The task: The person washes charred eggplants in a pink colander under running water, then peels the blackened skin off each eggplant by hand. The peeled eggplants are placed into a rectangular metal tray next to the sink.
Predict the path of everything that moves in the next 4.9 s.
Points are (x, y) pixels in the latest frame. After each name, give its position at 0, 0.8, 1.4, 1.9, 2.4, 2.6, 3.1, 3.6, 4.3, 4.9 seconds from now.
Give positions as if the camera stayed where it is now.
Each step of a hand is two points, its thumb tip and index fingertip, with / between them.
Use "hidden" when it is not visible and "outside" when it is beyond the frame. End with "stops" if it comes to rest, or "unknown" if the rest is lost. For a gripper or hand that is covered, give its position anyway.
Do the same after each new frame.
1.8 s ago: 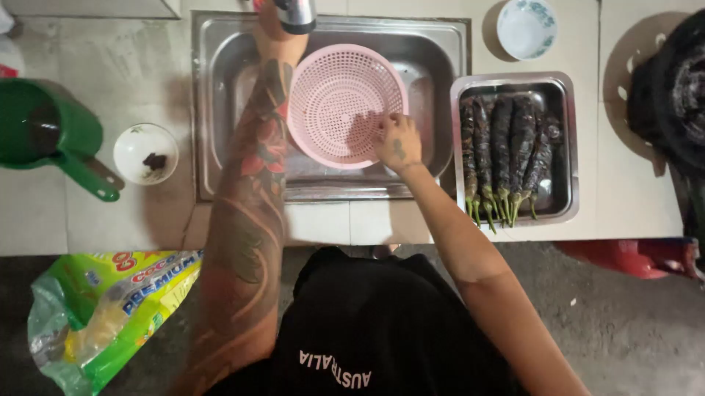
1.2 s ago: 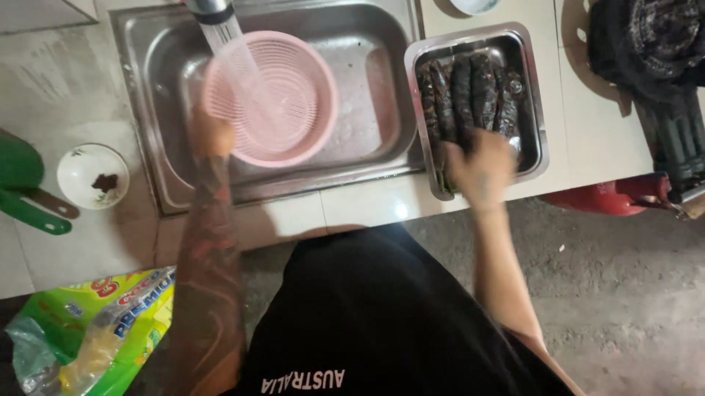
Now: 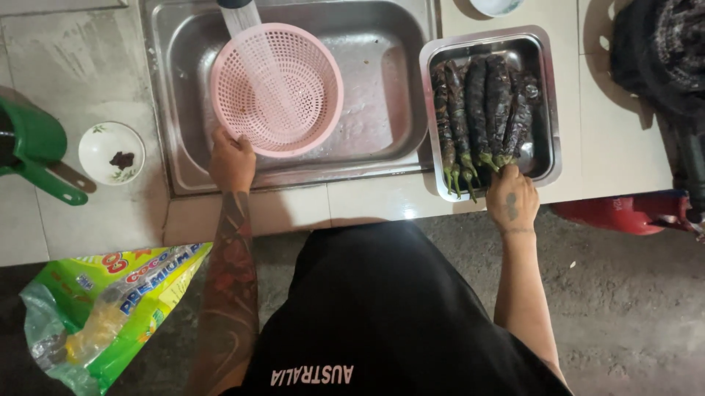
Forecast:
pink plastic colander: (277, 90) (274, 93) (270, 95) (274, 97) (271, 95) (272, 96) (272, 94) (260, 100) (272, 102) (271, 103)
bunch of three charred eggplants: (491, 110) (531, 58) (362, 25) (355, 88) stops
bunch of charred eggplants: (518, 116) (518, 116) (518, 116) (518, 116) (503, 117) (504, 115) (501, 111) (502, 111) (497, 107) (506, 107)
left hand: (244, 139)/(224, 128) (258, 124)/(247, 119) (240, 143)/(231, 125) (243, 147)/(234, 131) (243, 141)/(233, 128) (242, 141)/(232, 129) (242, 141)/(232, 128) (238, 144)/(219, 131) (232, 143)/(209, 128) (233, 141)/(208, 128)
right hand: (492, 176)/(506, 181) (606, 19)/(628, 21) (384, 7)/(393, 15) (361, 148)/(363, 140) (468, 186)/(506, 180) (477, 186)/(498, 178) (487, 184)/(501, 172) (497, 179)/(507, 170) (534, 154)/(535, 155) (564, 134)/(579, 130)

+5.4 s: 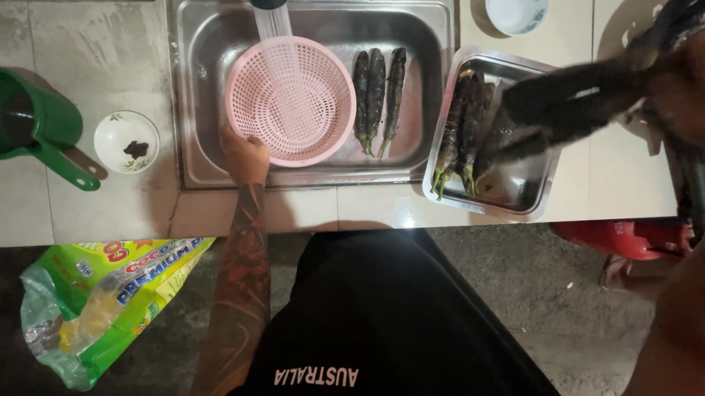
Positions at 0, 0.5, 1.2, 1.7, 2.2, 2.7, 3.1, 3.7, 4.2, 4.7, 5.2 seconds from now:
bunch of charred eggplants: (578, 99) (440, 102) (301, 105) (311, 116) stops
pair of charred eggplants: hidden (485, 134) (485, 134) (485, 134) (488, 137) (491, 132) (511, 109) (315, 81) (309, 95) stops
left hand: (248, 140)/(230, 125) (249, 138)/(227, 121) (249, 143)/(231, 130) (282, 81)/(284, 87) (281, 56)/(296, 58) (306, 84)/(306, 89) (275, 106)/(281, 110) (238, 140)/(235, 136) (251, 149)/(245, 143) (261, 152)/(248, 139) (261, 152)/(248, 140)

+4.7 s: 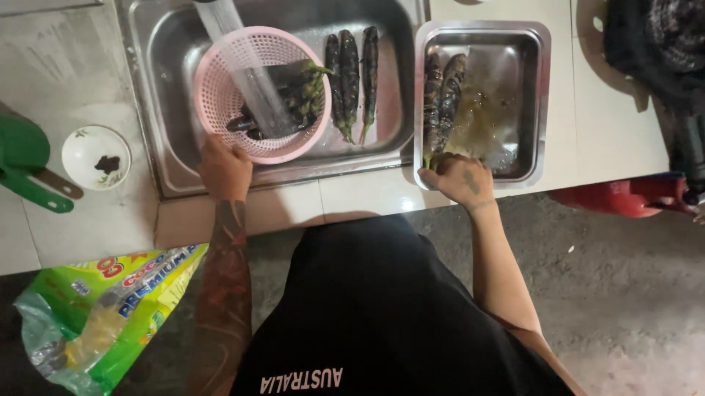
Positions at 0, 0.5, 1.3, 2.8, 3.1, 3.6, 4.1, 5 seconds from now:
pink plastic colander: (262, 96) (262, 96) (254, 97) (228, 159) stops
rectangular metal tray: (483, 106) (483, 106) (483, 106) (287, 77) (237, 90) (247, 75) (269, 71) (289, 68)
pair of slender charred eggplants: (441, 105) (440, 99) (256, 82) hidden hidden hidden hidden hidden
left hand: (236, 149)/(220, 137) (236, 149)/(220, 137) (233, 150)/(216, 137) (192, 106)/(180, 105) (150, 130)/(140, 123) (178, 145)/(146, 123) (294, 84)/(275, 44) (252, 82)/(245, 68)
right hand: (419, 172)/(441, 181) (464, 157)/(475, 164) (306, 55)/(313, 67) (363, 109)/(362, 96) (327, 113)/(327, 103) (325, 102)/(323, 82) (338, 109)/(336, 85) (357, 106)/(361, 86)

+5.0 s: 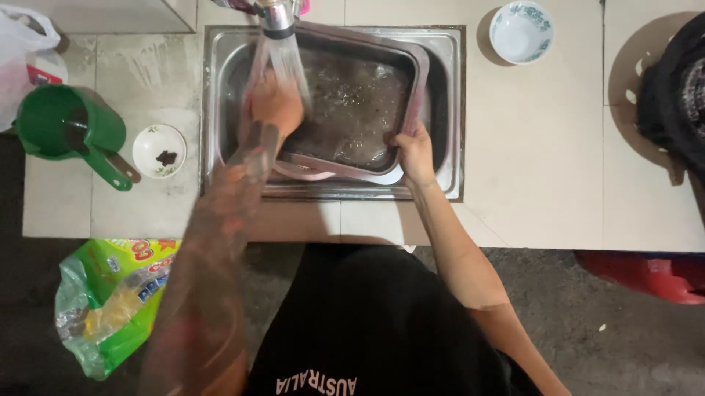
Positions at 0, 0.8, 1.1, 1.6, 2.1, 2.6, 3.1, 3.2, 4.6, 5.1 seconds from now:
rectangular metal tray: (334, 102) (315, 105) (324, 99) (321, 104) (316, 112) (317, 111) (319, 109) (320, 109) (322, 112) (335, 108)
left hand: (300, 110)/(296, 98) (373, 118)/(377, 96) (375, 117)/(379, 93) (366, 93)/(353, 72) (387, 117)/(382, 90) (370, 112)/(363, 88) (360, 110)/(351, 84) (359, 108)/(344, 81) (358, 107)/(347, 84) (325, 91)/(309, 77)

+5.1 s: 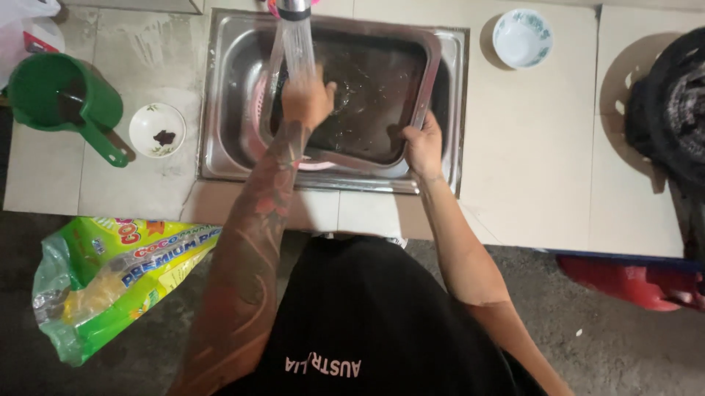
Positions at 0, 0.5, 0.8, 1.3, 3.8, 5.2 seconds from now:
pink plastic colander: (270, 126) (270, 126) (270, 126) (270, 126) (270, 126) (309, 110)
rectangular metal tray: (347, 93) (389, 61) (518, 105) (541, 177) (537, 172) (537, 172)
single charred eggplant: hidden hidden hidden (314, 92) (307, 91) (302, 101)
left hand: (334, 80)/(319, 65) (301, 63)/(312, 62) (300, 75)/(301, 92) (314, 80)/(314, 84) (318, 68)/(320, 71) (300, 68)/(308, 68)
right hand: (401, 134)/(405, 114) (447, 113)/(460, 120) (538, 167)/(558, 151) (559, 236)/(575, 230) (314, 79)/(320, 77) (357, 139)/(370, 127)

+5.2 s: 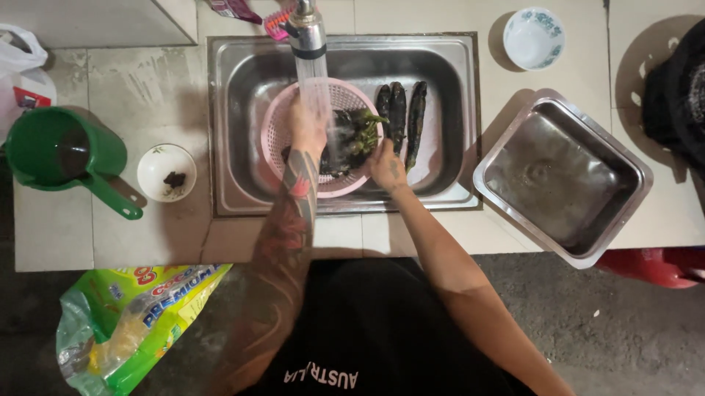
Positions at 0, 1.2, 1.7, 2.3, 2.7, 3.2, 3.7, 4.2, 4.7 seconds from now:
single charred eggplant: (308, 123) (292, 122) (293, 119) (294, 116) stops
left hand: (305, 91)/(313, 91) (299, 112)/(295, 105) (294, 58)/(296, 61) (277, 28)/(282, 18) (359, 129)/(357, 116) (323, 111)/(328, 122) (319, 115)/(319, 122) (364, 121)/(367, 105) (349, 113)/(350, 101)
right hand: (371, 158)/(381, 144) (328, 124)/(331, 118) (343, 119)/(343, 115) (398, 159)/(399, 164) (388, 177)/(397, 172) (389, 176)/(397, 177) (403, 162)/(407, 165) (397, 172)/(403, 168) (392, 160)/(396, 155)

